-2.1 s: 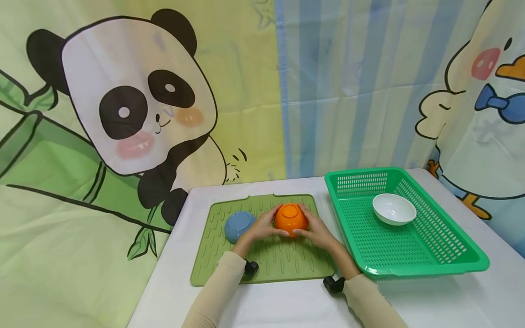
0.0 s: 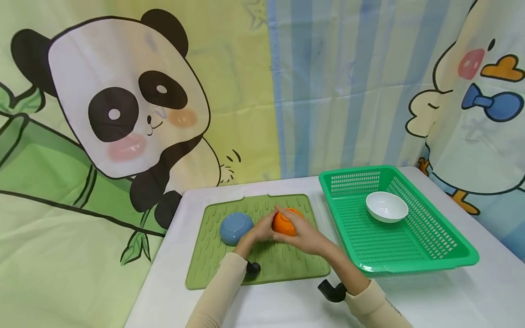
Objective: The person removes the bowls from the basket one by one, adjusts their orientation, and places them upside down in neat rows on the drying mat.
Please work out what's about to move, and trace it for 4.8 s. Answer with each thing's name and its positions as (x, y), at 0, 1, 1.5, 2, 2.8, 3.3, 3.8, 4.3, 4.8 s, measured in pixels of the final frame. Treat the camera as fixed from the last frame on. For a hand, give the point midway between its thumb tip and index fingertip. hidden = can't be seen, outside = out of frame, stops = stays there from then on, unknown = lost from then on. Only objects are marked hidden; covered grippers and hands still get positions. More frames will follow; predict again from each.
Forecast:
white bowl: (386, 207) (386, 207) (386, 207) (386, 209) (381, 211) (379, 211) (377, 210) (375, 207) (371, 199)
right hand: (274, 220) (388, 167) (385, 181) (385, 183) (383, 193) (382, 196) (381, 197) (380, 193) (376, 185)

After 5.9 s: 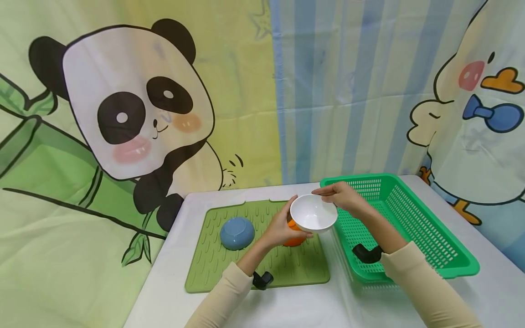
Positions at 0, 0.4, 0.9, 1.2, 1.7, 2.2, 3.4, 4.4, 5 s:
white bowl: (313, 213) (312, 215) (305, 212) (292, 201) (296, 198) (296, 200) (295, 210) (293, 240) (286, 237)
left hand: (303, 214) (304, 218) (296, 214) (285, 203) (287, 199) (289, 201) (272, 211) (287, 239) (280, 236)
right hand: (317, 196) (315, 199) (312, 190) (312, 199) (311, 200) (308, 206) (305, 201) (299, 228) (295, 237)

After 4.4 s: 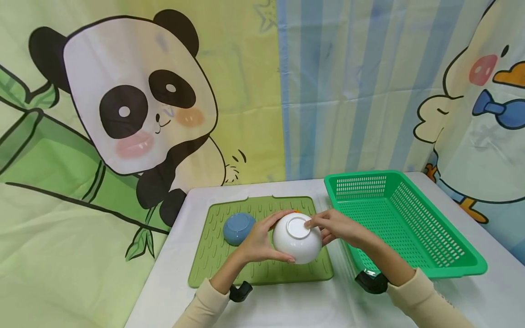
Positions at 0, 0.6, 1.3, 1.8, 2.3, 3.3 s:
white bowl: (297, 238) (290, 235) (277, 244) (261, 256) (268, 259) (269, 260)
left hand: (291, 237) (284, 234) (271, 245) (255, 257) (261, 258) (263, 260)
right hand: (304, 225) (299, 235) (283, 245) (265, 255) (270, 258) (272, 260)

